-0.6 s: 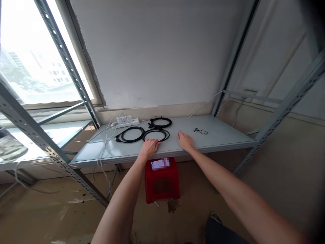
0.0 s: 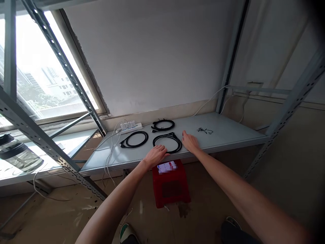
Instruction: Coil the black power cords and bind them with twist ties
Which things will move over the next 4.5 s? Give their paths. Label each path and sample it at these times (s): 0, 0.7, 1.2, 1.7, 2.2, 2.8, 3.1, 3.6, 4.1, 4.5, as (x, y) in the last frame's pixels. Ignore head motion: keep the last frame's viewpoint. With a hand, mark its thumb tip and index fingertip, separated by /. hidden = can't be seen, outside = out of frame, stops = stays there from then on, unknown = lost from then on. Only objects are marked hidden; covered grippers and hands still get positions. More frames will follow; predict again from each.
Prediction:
coiled black power cord: (167, 144) (160, 142) (160, 141) (159, 142) (160, 142) (145, 140) stops
coiled black power cord: (136, 140) (136, 140) (136, 140) (133, 139) (124, 140) stops
coiled black power cord: (164, 125) (164, 125) (164, 125) (164, 125) (164, 125) (164, 125) (164, 125) (168, 126) (179, 129) (165, 124)
coiled black power cord: (164, 127) (164, 127) (164, 127) (164, 127) (164, 127) (164, 127) (164, 127) (169, 128) (180, 131) (166, 127)
left hand: (169, 155)/(165, 156) (165, 150)/(164, 146) (161, 149)/(160, 142) (139, 143)/(138, 138) (154, 139)/(153, 132) (150, 145)/(146, 138) (163, 135)/(162, 125) (168, 132)/(170, 129) (171, 134)/(178, 131) (166, 132)/(168, 129)

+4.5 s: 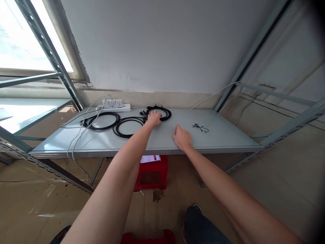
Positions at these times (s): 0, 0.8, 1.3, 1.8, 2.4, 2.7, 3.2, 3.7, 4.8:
coiled black power cord: (159, 113) (157, 97) (174, 128) (162, 130) (159, 130) stops
left hand: (158, 122)/(161, 119) (152, 88)/(153, 88) (180, 136)/(173, 133) (148, 134)/(151, 137) (167, 140)/(163, 141) (160, 142)/(159, 142) (163, 139)/(161, 139) (160, 138)/(160, 139) (160, 138)/(159, 140)

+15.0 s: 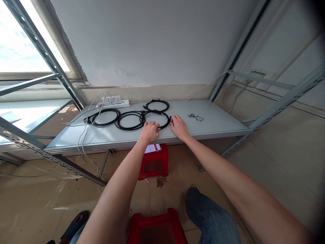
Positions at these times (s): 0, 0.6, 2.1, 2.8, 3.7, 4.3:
right hand: (172, 123)/(170, 123) (169, 121)/(170, 125) (168, 121)/(170, 123) (164, 124)/(170, 125) (166, 126)/(169, 129) (169, 126)/(167, 126)

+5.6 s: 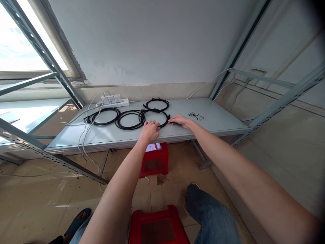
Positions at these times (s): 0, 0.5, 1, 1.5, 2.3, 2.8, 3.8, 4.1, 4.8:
right hand: (166, 121)/(169, 124) (169, 121)/(171, 124) (170, 120)/(169, 119) (172, 121)/(168, 121) (170, 120)/(166, 120) (170, 125)/(166, 122) (170, 123)/(168, 123) (168, 122)/(168, 123) (168, 121)/(167, 122)

